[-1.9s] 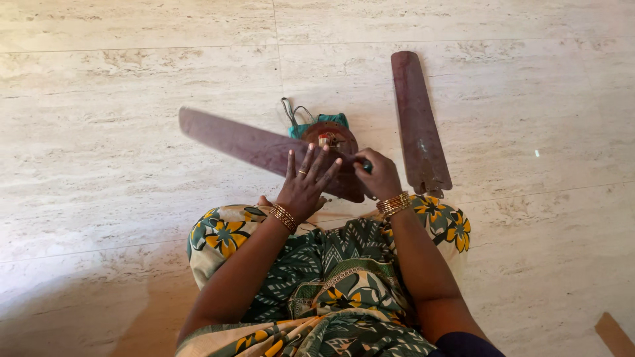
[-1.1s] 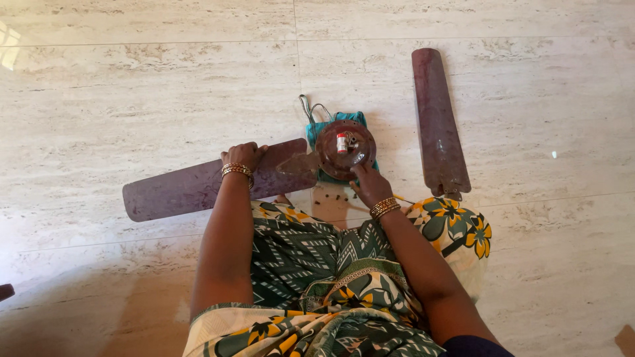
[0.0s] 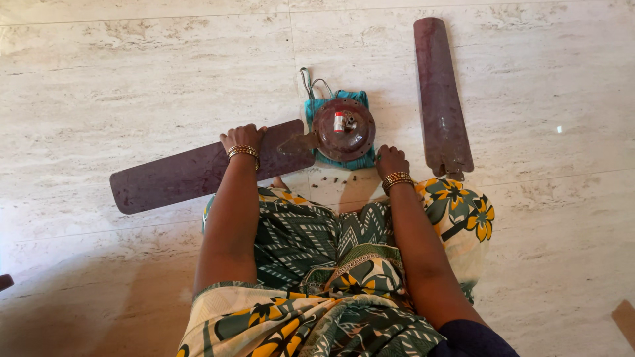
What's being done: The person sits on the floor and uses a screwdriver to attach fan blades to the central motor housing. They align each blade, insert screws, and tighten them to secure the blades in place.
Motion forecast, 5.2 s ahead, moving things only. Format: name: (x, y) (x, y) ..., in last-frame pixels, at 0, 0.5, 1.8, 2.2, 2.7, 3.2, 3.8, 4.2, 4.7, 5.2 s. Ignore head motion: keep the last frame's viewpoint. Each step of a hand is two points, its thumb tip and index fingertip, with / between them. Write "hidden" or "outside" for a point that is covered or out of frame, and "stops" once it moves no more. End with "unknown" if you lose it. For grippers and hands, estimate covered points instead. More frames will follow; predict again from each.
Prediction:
right hand: (378, 161)/(382, 154) (355, 174)/(353, 166) (347, 176)/(344, 169) (347, 176)/(346, 173) (340, 168)/(337, 162) (328, 149)/(329, 143) (326, 148)/(326, 142) (329, 147)/(328, 140) (327, 148)/(328, 143) (322, 149)/(323, 143)

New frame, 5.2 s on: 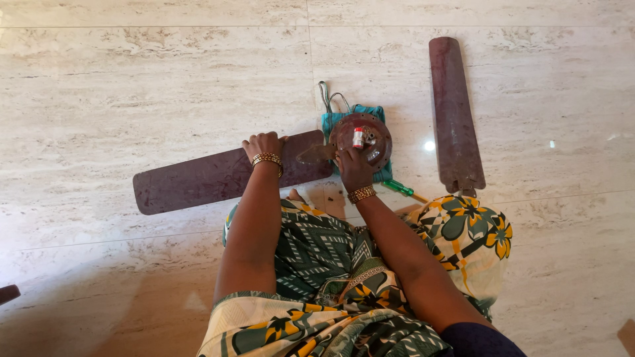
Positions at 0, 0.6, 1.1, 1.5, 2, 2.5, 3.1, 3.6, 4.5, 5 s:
right hand: (337, 159)/(338, 153) (336, 160)/(339, 154) (334, 160)/(338, 150) (335, 159)/(339, 153) (335, 158)/(341, 152) (336, 157)/(341, 149) (337, 160)/(339, 151) (348, 151)/(351, 149) (339, 135)/(337, 137) (338, 137)/(339, 139)

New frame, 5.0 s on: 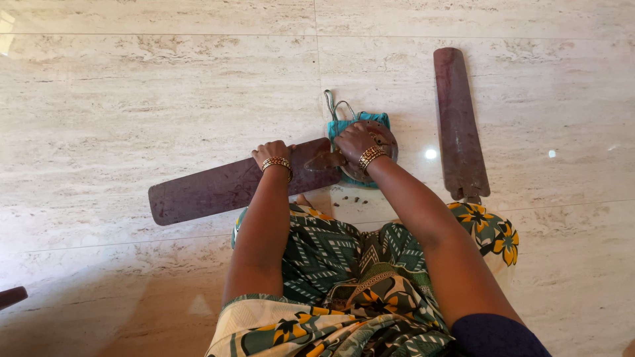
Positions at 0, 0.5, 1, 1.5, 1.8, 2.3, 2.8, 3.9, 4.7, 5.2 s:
maroon fan blade: (243, 183) (244, 182) (243, 181) (242, 182) (244, 181) (244, 183) (249, 184) (257, 180) (276, 171) (276, 171)
green-handled screwdriver: (412, 197) (412, 197) (412, 197) (412, 197) (412, 197) (412, 197) (412, 197) (395, 176) (363, 144) (362, 143)
left hand: (296, 146)/(281, 157) (296, 146)/(280, 157) (295, 146)/(280, 156) (296, 146)/(280, 158) (296, 146)/(280, 155) (295, 147)/(278, 153) (293, 149)/(276, 154) (314, 137)/(308, 129) (355, 140)/(354, 130) (354, 144)/(353, 137)
right hand: (342, 144)/(342, 146) (341, 147)/(342, 146) (342, 147)/(341, 144) (341, 146)/(341, 146) (340, 146)/(342, 146) (335, 149)/(341, 145) (412, 182)/(415, 177) (398, 179)/(403, 163) (362, 150)/(364, 131) (360, 151)/(361, 131)

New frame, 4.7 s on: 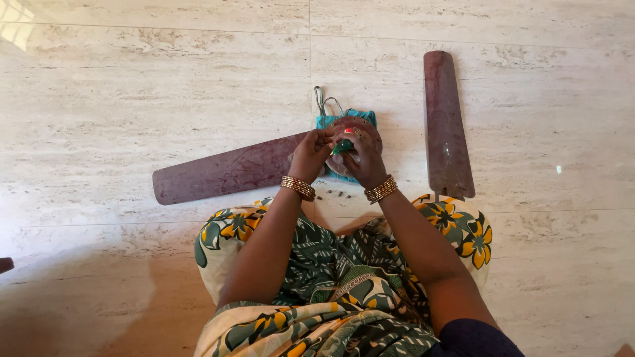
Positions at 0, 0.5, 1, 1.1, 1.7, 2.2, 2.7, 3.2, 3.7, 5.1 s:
left hand: (334, 144)/(333, 134) (334, 148)/(333, 141) (331, 148)/(333, 140) (328, 150)/(331, 140) (330, 159)/(335, 147) (337, 164)/(338, 149) stops

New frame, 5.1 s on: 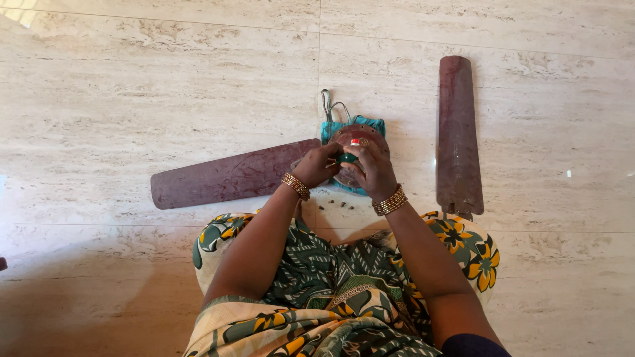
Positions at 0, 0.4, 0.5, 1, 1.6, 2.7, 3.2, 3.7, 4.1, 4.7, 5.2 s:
right hand: (342, 164)/(347, 147) (341, 163)/(350, 148) (341, 163)/(350, 148) (341, 165)/(351, 149) (340, 165)/(353, 150) (340, 166)/(352, 148) (343, 167)/(350, 147) (343, 160)/(342, 145) (342, 159)/(340, 143) (338, 161)/(342, 144) (346, 165)/(331, 155)

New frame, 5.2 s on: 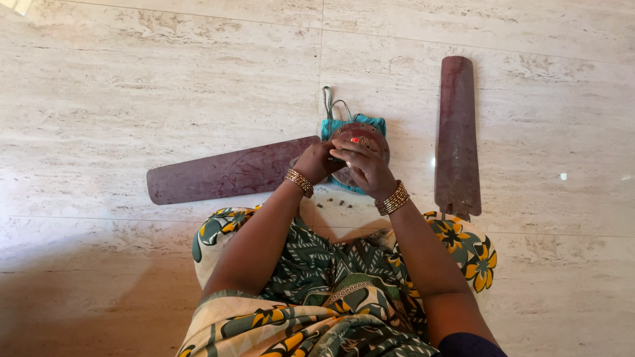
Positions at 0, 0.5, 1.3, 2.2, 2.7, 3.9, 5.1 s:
green-handled screwdriver: (339, 156) (340, 156) (344, 152) (336, 156) (340, 155) (342, 145) (338, 142)
left hand: (345, 163)/(342, 150) (346, 160)/(344, 147) (342, 163)/(342, 147) (340, 163)/(339, 152) (338, 164)/(344, 150) (341, 151)/(339, 135) (341, 152)/(340, 137)
right hand: (347, 163)/(333, 153) (348, 160)/(333, 149) (339, 155)/(347, 141) (339, 160)/(336, 146) (334, 161)/(341, 143) (338, 150)/(346, 135) (342, 144)/(342, 129)

